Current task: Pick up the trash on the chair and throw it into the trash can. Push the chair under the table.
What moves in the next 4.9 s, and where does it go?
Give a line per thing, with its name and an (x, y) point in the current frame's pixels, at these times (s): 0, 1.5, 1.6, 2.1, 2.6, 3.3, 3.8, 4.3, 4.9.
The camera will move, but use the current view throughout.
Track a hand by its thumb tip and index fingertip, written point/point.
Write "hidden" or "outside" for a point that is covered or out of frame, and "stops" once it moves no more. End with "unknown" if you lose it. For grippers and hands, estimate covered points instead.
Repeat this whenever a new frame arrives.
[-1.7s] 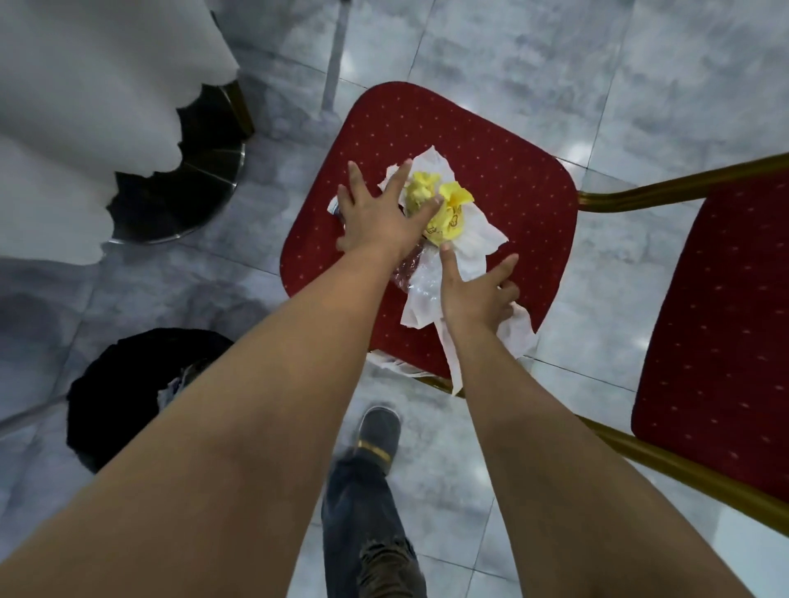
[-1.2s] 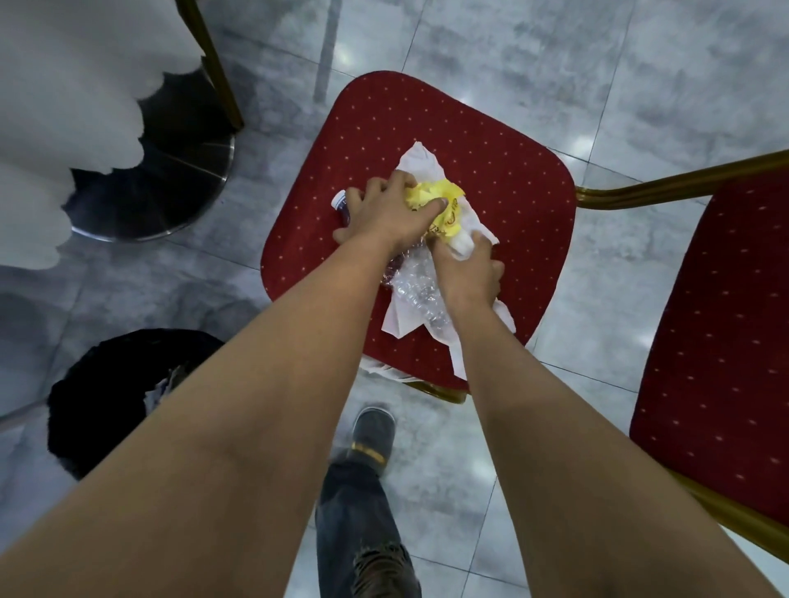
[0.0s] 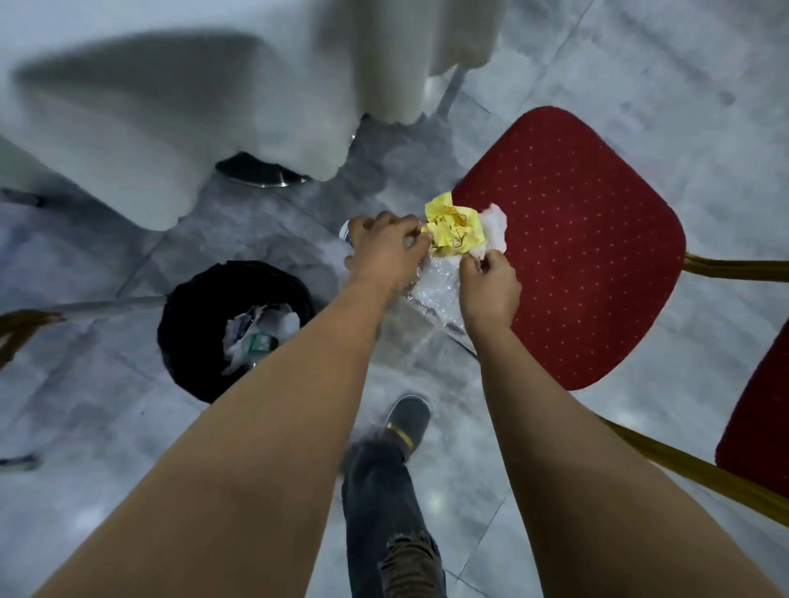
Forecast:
bundle of crumpled paper and plastic bottle: (440, 253) (241, 333) stops
left hand: (428, 230)/(421, 237) (187, 334)/(183, 313) (165, 344)/(156, 316) outside unknown
right hand: (475, 256)/(473, 271) (253, 332)/(277, 317) (227, 345)/(257, 318) outside unknown

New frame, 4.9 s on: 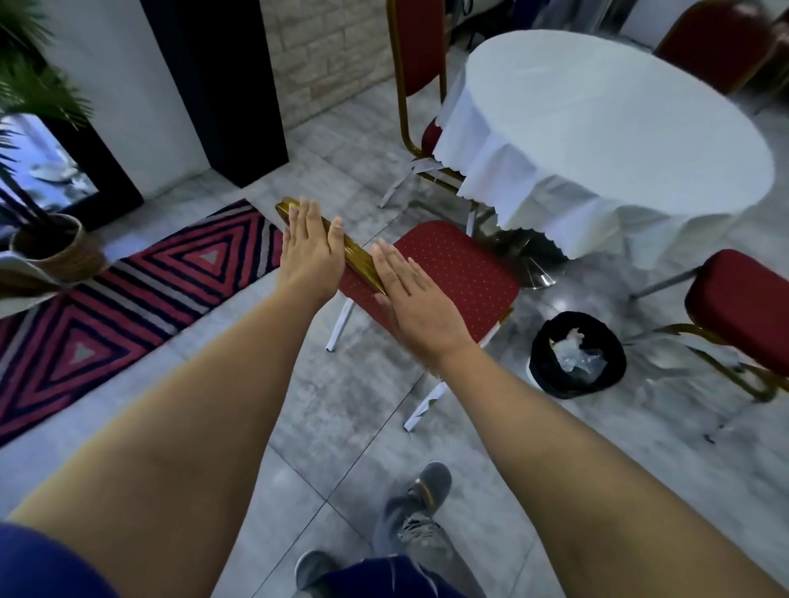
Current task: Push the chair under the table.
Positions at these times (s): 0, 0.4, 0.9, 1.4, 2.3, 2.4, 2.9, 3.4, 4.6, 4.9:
red padded chair with gold frame: (743, 311) (743, 311) (743, 311) (743, 311) (743, 311) (743, 311) (743, 311) (743, 311) (743, 311) outside
red padded chair with gold frame: (432, 277) (456, 252) (459, 250) (450, 245) (464, 249) (468, 263) stops
left hand: (338, 219)/(313, 199) (406, 173)/(383, 158) (453, 141)/(431, 128) (470, 129)/(450, 114) (500, 129)/(488, 107) (526, 134)/(517, 111) (732, 248)/(719, 228) outside outside outside
right hand: (383, 289)/(383, 246) (444, 233)/(447, 199) (486, 197)/(490, 165) (502, 180)/(506, 150) (544, 179)/(558, 157) (572, 187)/(589, 168) (788, 295)/outside outside outside outside

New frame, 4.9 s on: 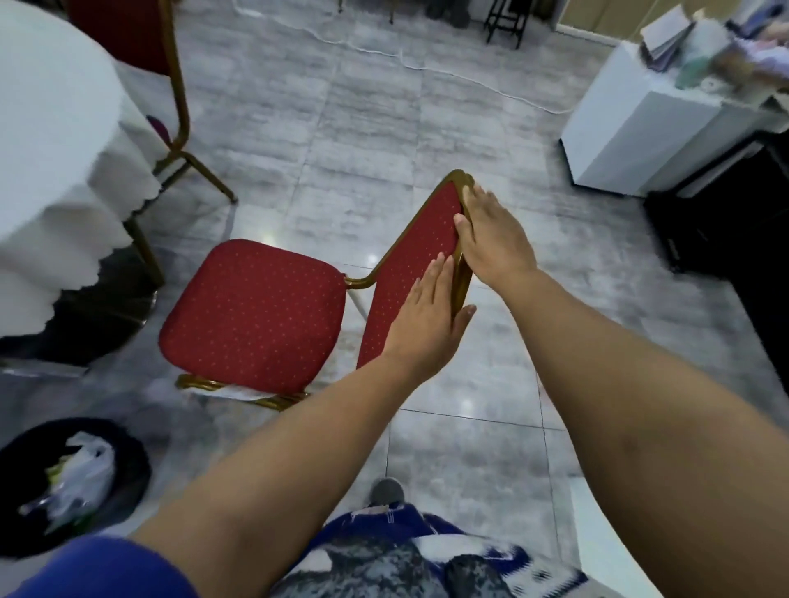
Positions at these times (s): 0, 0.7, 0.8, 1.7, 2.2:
red padded chair with gold frame: (296, 323) (279, 310) (266, 305) (175, 281) (166, 274)
left hand: (472, 304)/(446, 257) (417, 302)/(400, 256) (393, 295)/(376, 250) (174, 234)/(156, 191) (171, 230)/(153, 183)
right hand: (461, 213)/(470, 186) (418, 195)/(427, 168) (395, 189)/(404, 163) (179, 137)/(208, 108) (167, 135)/(197, 111)

